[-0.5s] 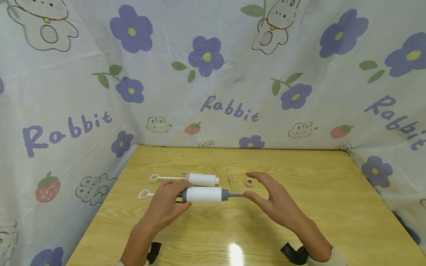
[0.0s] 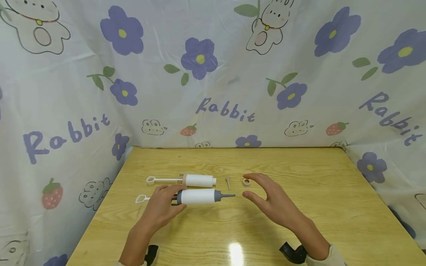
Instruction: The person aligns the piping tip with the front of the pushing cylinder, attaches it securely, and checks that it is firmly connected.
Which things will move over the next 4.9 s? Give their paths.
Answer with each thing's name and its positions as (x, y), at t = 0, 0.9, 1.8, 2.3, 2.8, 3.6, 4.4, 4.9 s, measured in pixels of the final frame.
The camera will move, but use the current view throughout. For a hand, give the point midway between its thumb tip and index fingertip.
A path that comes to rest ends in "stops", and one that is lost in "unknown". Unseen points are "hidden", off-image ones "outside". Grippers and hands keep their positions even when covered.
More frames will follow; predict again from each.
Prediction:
white piping syringe with gray nozzle: (193, 197) (190, 203) (187, 205) (187, 205) (187, 210) stops
left hand: (181, 196) (178, 201) (177, 203) (178, 201) (184, 191) (205, 174) (211, 170) (217, 167)
right hand: (236, 183) (236, 189) (236, 190) (236, 190) (242, 185) (248, 177) (246, 174) (244, 172)

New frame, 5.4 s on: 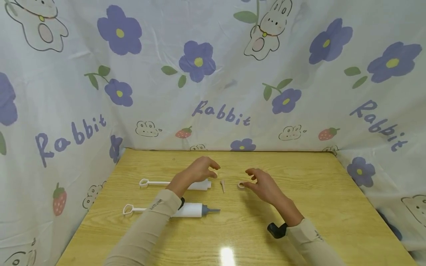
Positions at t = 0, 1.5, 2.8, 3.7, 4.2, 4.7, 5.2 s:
slender beige piping tip: (222, 186) (222, 189) (220, 182) (214, 181) (212, 184) (210, 186) (214, 188)
beige coupler ring: (241, 186) (240, 186) (244, 183) (242, 183) (241, 185) (238, 188) (232, 189)
left hand: (213, 172) (215, 184) (211, 177) (203, 178) (200, 182) (196, 187) (199, 188)
right hand: (238, 176) (233, 184) (236, 181) (234, 181) (233, 183) (231, 186) (225, 188)

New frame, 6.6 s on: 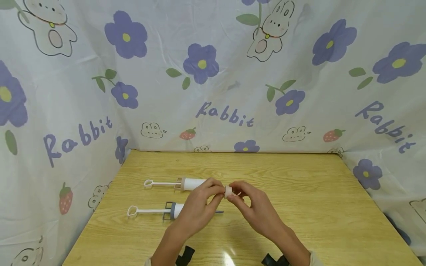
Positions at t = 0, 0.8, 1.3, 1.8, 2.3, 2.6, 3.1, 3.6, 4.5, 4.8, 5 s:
white piping syringe with beige collar: (190, 184) (190, 184) (190, 184) (195, 183) (198, 173) (203, 169) (205, 172) (201, 179) (195, 187) (196, 192) (200, 194)
slender beige piping tip: (235, 194) hidden hidden hidden hidden hidden hidden hidden (244, 193) (244, 193) hidden
beige coupler ring: (228, 191) (236, 188) (237, 189) (237, 190) (241, 187) (243, 186) (245, 186) (243, 187) (236, 191) stops
left hand: (221, 193) (206, 179) (190, 180) (182, 184) (187, 176) (190, 172) (189, 179) (190, 186) (193, 190) (194, 193) (195, 194)
right hand: (220, 191) (229, 188) (230, 188) (230, 189) (233, 186) (236, 186) (238, 185) (236, 186) (229, 191) stops

